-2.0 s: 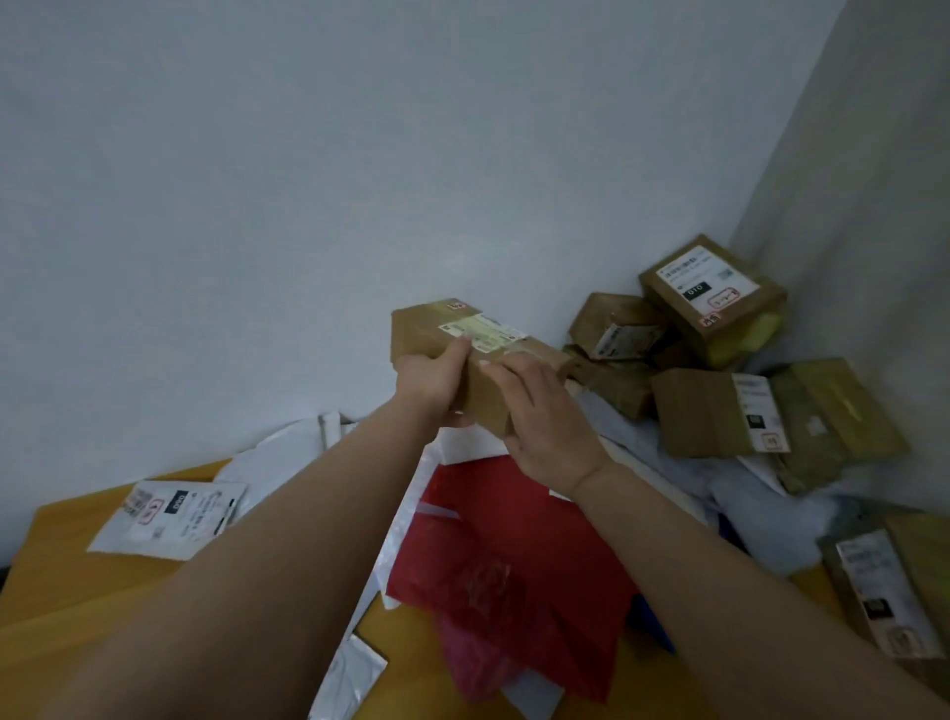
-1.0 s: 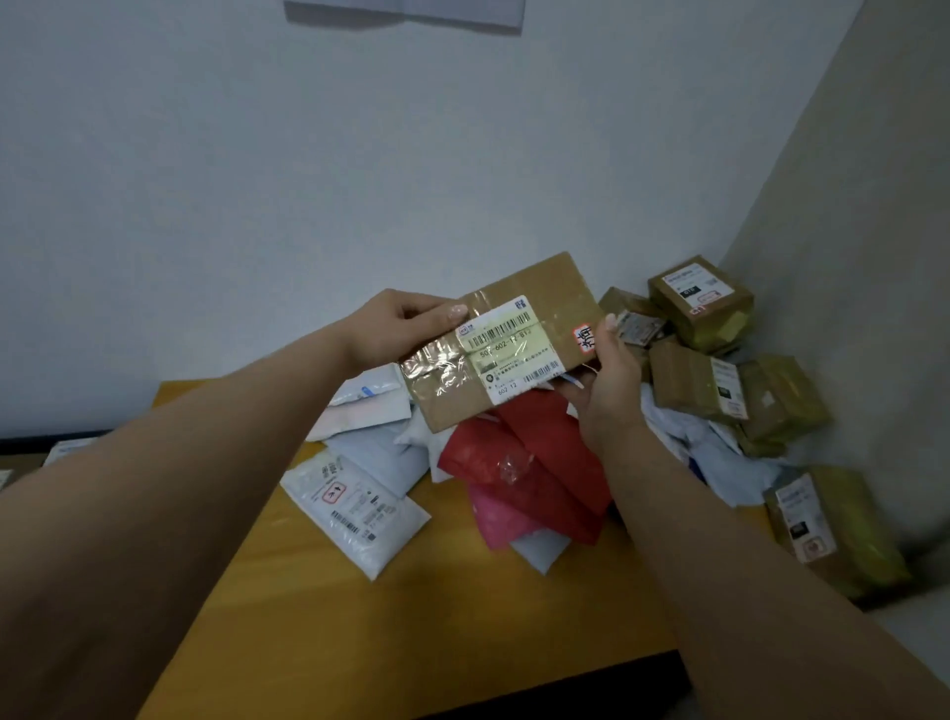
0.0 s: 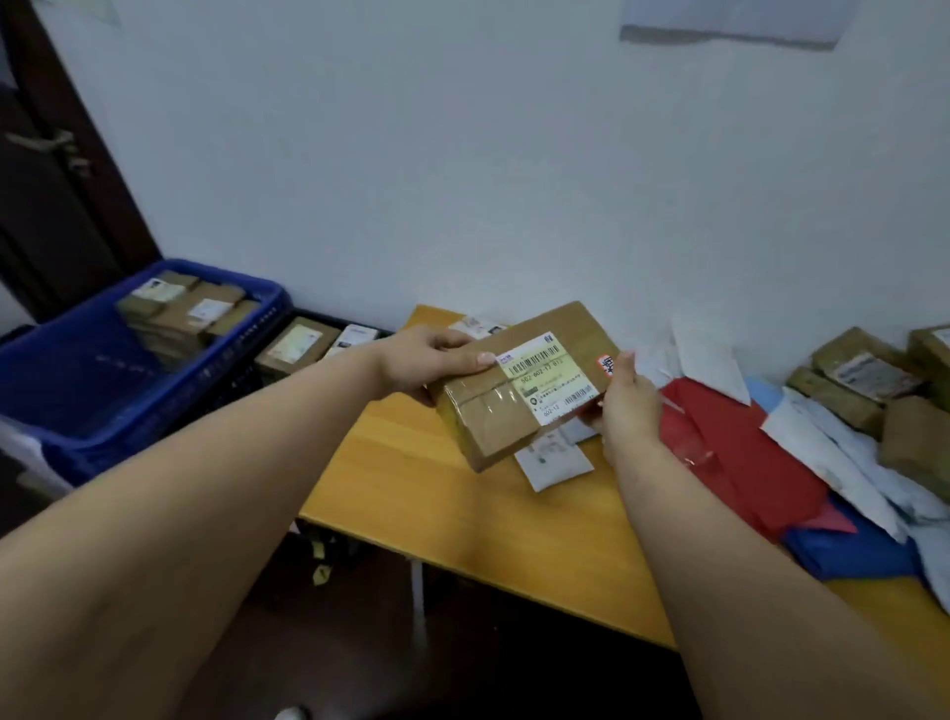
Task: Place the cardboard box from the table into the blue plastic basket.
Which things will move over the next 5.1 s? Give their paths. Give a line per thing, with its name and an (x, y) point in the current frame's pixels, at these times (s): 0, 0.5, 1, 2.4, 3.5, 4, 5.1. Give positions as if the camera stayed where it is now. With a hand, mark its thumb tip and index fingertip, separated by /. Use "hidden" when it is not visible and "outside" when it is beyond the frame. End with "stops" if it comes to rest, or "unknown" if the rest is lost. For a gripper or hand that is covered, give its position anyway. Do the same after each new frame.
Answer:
cardboard box with yellowish label: (530, 383) (171, 418) (168, 343) (237, 310) (229, 306) stops
left hand: (493, 359)/(493, 361) (129, 362)/(167, 355) (106, 321)/(125, 350) (206, 319)/(214, 308) (302, 321)/(317, 327) (528, 502)/(546, 501) (842, 567)/(849, 562)
right hand: (624, 346)/(595, 374) (162, 360)/(207, 370) (187, 316)/(205, 354) (218, 323)/(241, 321) (319, 353)/(348, 352) (540, 582)/(573, 585) (902, 645)/(922, 651)

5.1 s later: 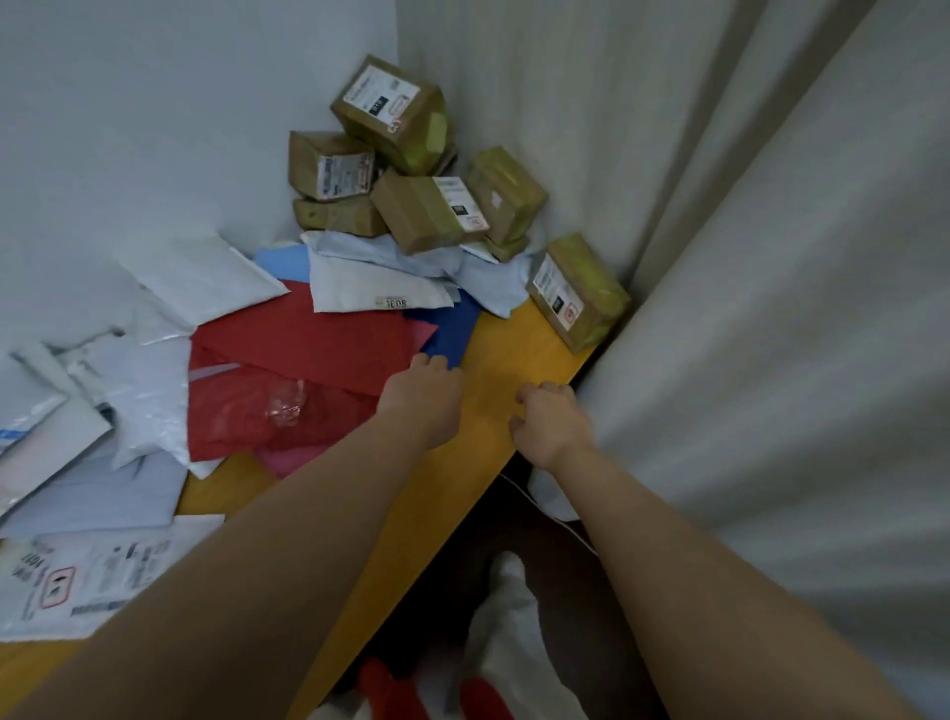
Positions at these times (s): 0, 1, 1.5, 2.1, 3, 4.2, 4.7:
cardboard box with 060 label: (579, 292) (568, 296) (452, 235) (196, 286) outside hidden hidden
left hand: (452, 395)/(452, 380) (496, 326)/(486, 312) (431, 252)/(422, 260) (124, 394)/(126, 357) outside unknown
right hand: (514, 409)/(521, 393) (569, 310)/(602, 282) (504, 265)/(505, 254) (268, 348)/(267, 322) outside unknown

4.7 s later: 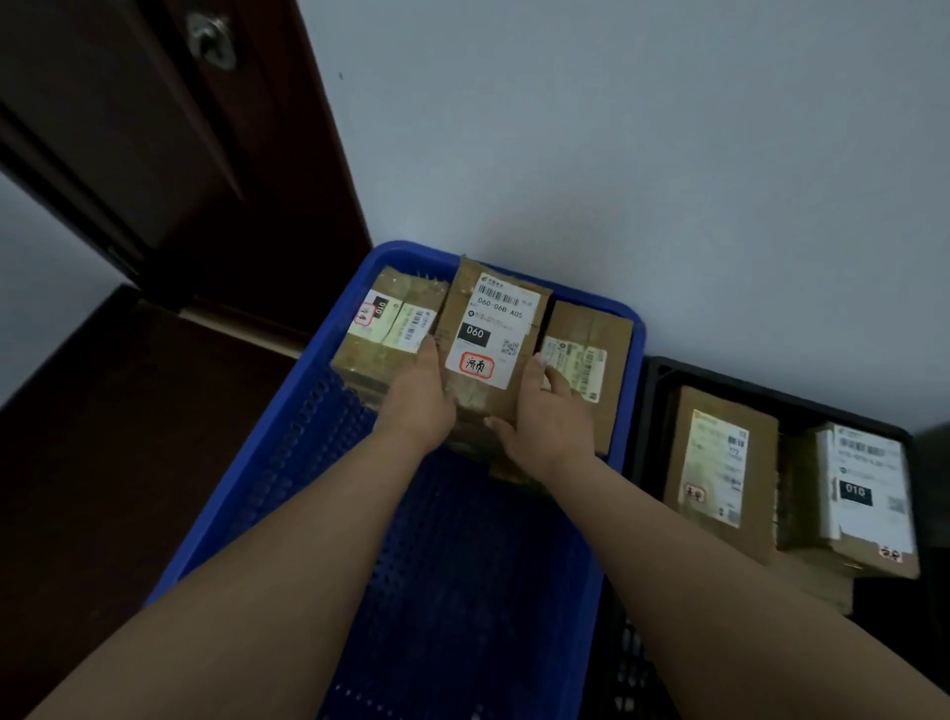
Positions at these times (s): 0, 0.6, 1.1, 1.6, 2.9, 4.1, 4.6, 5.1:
left hand: (449, 389)/(435, 334) (468, 405)/(477, 340) (785, 491)/(851, 389) unknown
right hand: (487, 413)/(539, 347) (562, 424)/(576, 378) (908, 544)/(921, 458) unknown

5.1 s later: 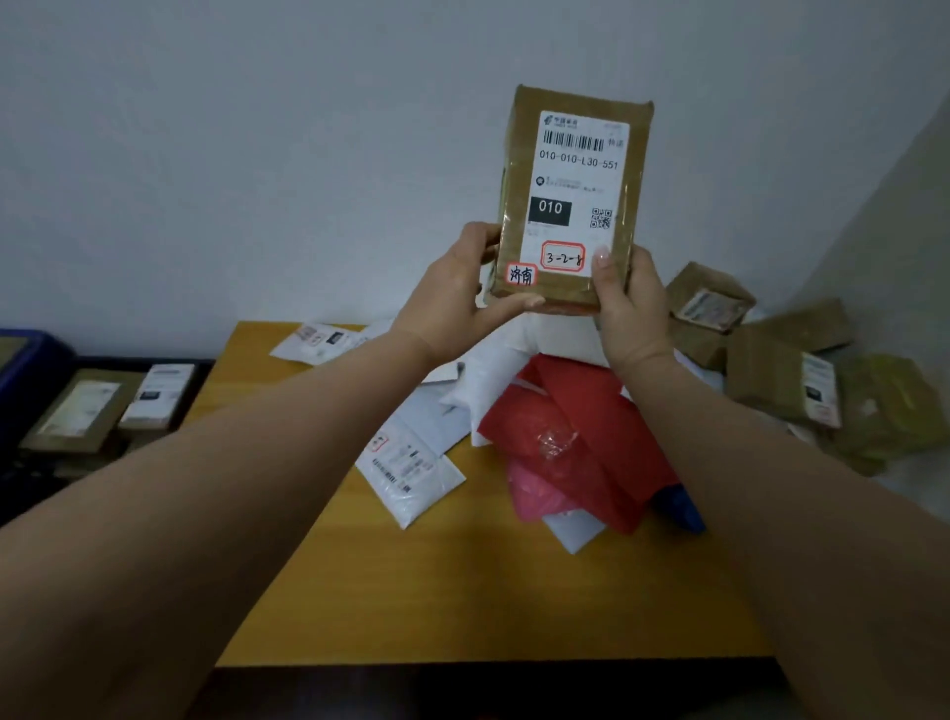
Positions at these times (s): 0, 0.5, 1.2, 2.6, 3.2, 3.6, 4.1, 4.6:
cardboard box with 010 label marked 3-2-8: (572, 200) (403, 246) outside outside outside outside outside outside
left hand: (539, 294)/(502, 233) (378, 346)/(333, 290) outside outside outside outside outside outside
right hand: (596, 248)/(595, 249) (438, 289)/(443, 297) outside outside outside outside outside outside

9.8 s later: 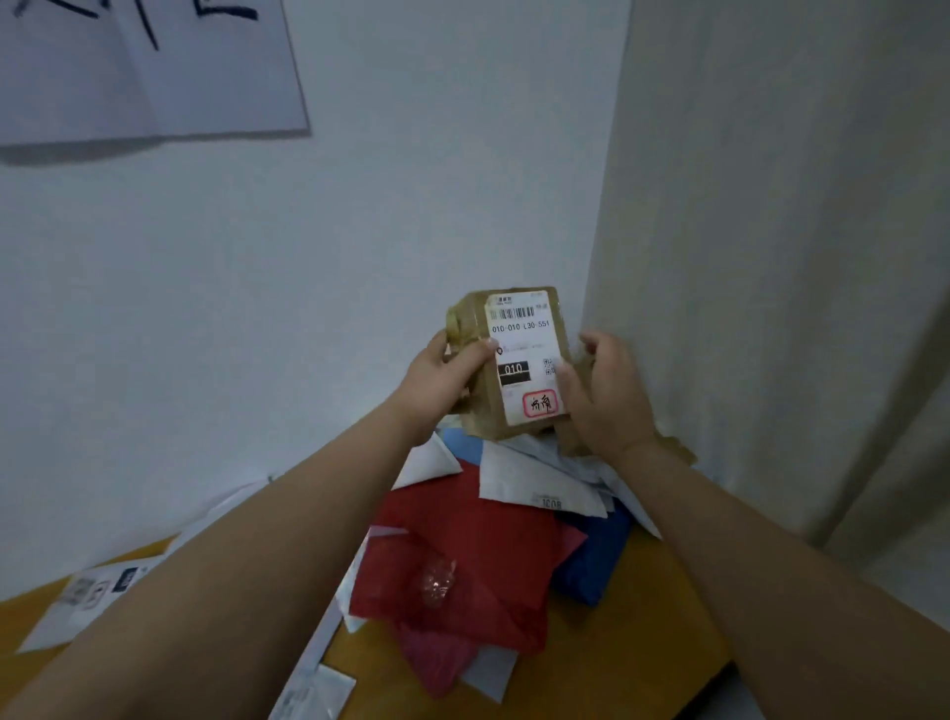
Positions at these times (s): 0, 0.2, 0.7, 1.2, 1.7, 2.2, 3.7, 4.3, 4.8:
small yellow-taped box with 010 label: (511, 361) (479, 337) (420, 309) (299, 521) outside hidden outside outside outside
left hand: (493, 340)/(484, 334) (432, 314)/(450, 318) (373, 341)/(345, 299) (279, 572)/(243, 525) outside unknown
right hand: (559, 361)/(575, 342) (519, 337)/(510, 340) (463, 323)/(452, 320) (325, 518)/(318, 526) outside unknown

